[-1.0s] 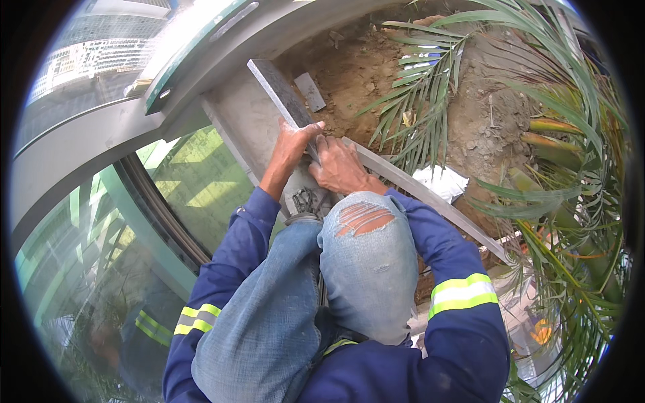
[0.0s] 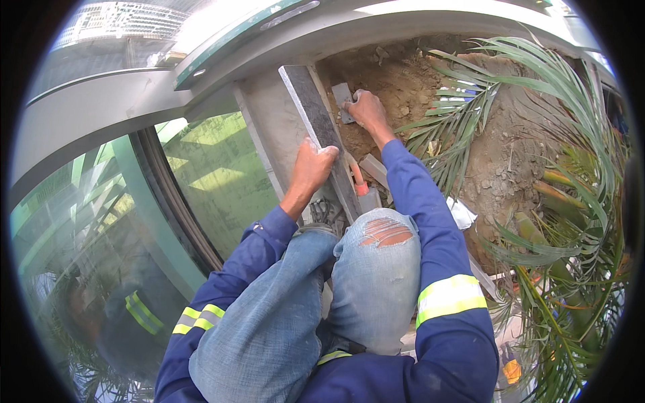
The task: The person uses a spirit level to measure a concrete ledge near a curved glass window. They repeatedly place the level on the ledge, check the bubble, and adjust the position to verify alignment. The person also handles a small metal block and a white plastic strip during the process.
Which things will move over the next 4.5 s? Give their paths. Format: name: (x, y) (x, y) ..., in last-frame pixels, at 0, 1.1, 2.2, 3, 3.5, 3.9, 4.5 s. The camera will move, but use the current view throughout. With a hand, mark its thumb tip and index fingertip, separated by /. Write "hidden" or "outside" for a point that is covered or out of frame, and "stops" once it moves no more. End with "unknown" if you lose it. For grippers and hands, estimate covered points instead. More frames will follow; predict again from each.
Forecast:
long gray stone strip: (322, 134) (327, 137) (328, 133) (348, 126) stops
small gray rectangular block: (344, 102) (356, 105) (358, 100) stops
left hand: (332, 151)/(328, 142) (332, 152)/(328, 148) (337, 148)/(334, 155) (355, 132)/(344, 138) (359, 135)/(347, 138) (360, 134)/(347, 139) (358, 137)/(341, 135)
right hand: (343, 103)/(355, 99) (362, 105)/(354, 91) (340, 222)/(355, 167) (358, 185)/(363, 168) (359, 182)/(363, 164) (359, 183)/(365, 165) (360, 180)/(370, 169)

